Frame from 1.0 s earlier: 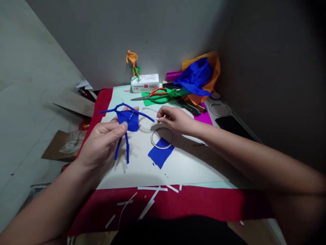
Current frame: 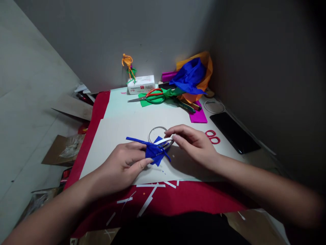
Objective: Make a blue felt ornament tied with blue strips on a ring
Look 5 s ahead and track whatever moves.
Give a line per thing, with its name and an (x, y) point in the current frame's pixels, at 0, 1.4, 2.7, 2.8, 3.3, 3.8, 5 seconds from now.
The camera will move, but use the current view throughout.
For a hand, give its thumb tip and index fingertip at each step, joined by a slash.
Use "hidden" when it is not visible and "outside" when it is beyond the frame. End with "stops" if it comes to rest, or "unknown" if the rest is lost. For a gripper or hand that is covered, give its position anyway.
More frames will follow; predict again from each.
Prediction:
blue wire figure: (153, 151) (154, 154) (166, 166) (166, 166) (166, 162) (170, 168) (164, 161)
white tape roll: (164, 143) (170, 152) (161, 141) (165, 144) (162, 148) (164, 155) (166, 155)
left hand: (153, 159)/(155, 167) (154, 160)/(154, 173) (166, 172)/(164, 187) (166, 172)/(160, 187) (167, 171)/(153, 186) (172, 177)/(170, 189) (166, 169)/(169, 182)
right hand: (171, 138)/(166, 136) (180, 159)/(179, 154) (167, 149)/(170, 142) (167, 152)/(169, 145) (167, 152)/(159, 142) (169, 153)/(161, 152) (170, 145)/(173, 148)

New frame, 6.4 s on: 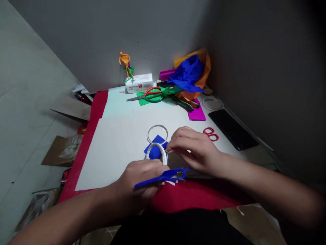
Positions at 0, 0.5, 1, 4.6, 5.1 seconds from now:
right hand: (175, 149)/(168, 152) (168, 144)/(169, 146) (186, 162)/(183, 159) (174, 161)/(169, 160) (171, 158)/(172, 162)

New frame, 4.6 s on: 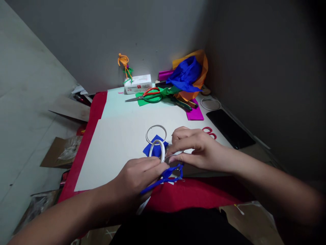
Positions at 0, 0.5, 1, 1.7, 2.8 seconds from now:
right hand: (172, 160)/(167, 159) (169, 157)/(169, 161) (168, 143)/(169, 143) (171, 134)/(174, 136) (214, 136)/(210, 138)

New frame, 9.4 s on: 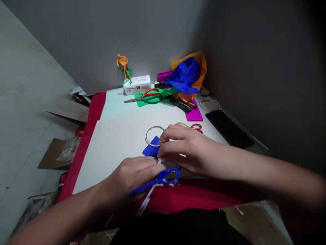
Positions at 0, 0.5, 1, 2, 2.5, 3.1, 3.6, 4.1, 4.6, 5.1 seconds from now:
blue wire figure: hidden hidden hidden (158, 187) (164, 184) (163, 183) (162, 186) (157, 176) (158, 173) (158, 176)
white tape roll: (158, 161) (157, 157) (159, 161) (161, 162) (158, 166) (156, 155) (161, 157) (156, 151) (154, 147) (157, 150)
small red scissors: (195, 129) (195, 129) (195, 129) (195, 129) (195, 129) (195, 129) (192, 128) (191, 128) (194, 131) (186, 149)
right hand: (165, 158)/(160, 159) (166, 160)/(161, 162) (165, 160)/(162, 166) (165, 155)/(154, 143) (168, 169)/(164, 172) (170, 164)/(163, 169) (174, 133)/(165, 123) (196, 132)/(194, 131) (203, 132)/(200, 130) (190, 161)/(194, 157)

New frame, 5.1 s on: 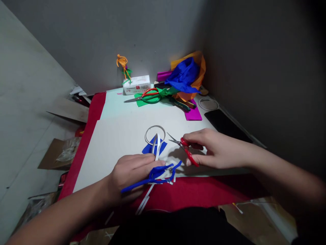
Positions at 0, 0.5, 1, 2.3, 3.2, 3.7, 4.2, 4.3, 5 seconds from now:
blue wire figure: (157, 174) (158, 175) (159, 173) (162, 171) (160, 169) (159, 165) (154, 156) (153, 154) (151, 145)
white tape roll: (156, 148) (158, 148) (157, 148) (156, 145) (154, 145) (154, 145) (154, 145) (154, 145) (155, 161)
small red scissors: (184, 147) (178, 156) (179, 155) (179, 157) (193, 139) hidden hidden hidden hidden
left hand: (154, 185)/(167, 166) (157, 181)/(167, 168) (158, 178)/(167, 165) (161, 176)/(167, 163) (157, 172)/(166, 161) (156, 168)/(164, 158) unknown
right hand: (189, 159)/(192, 155) (187, 163)/(190, 158) (186, 159)/(190, 161) (186, 164)/(192, 167) (197, 140)/(200, 139) (190, 134)/(186, 136) (178, 137)/(178, 139) (178, 137)/(179, 139) (176, 135)/(176, 136)

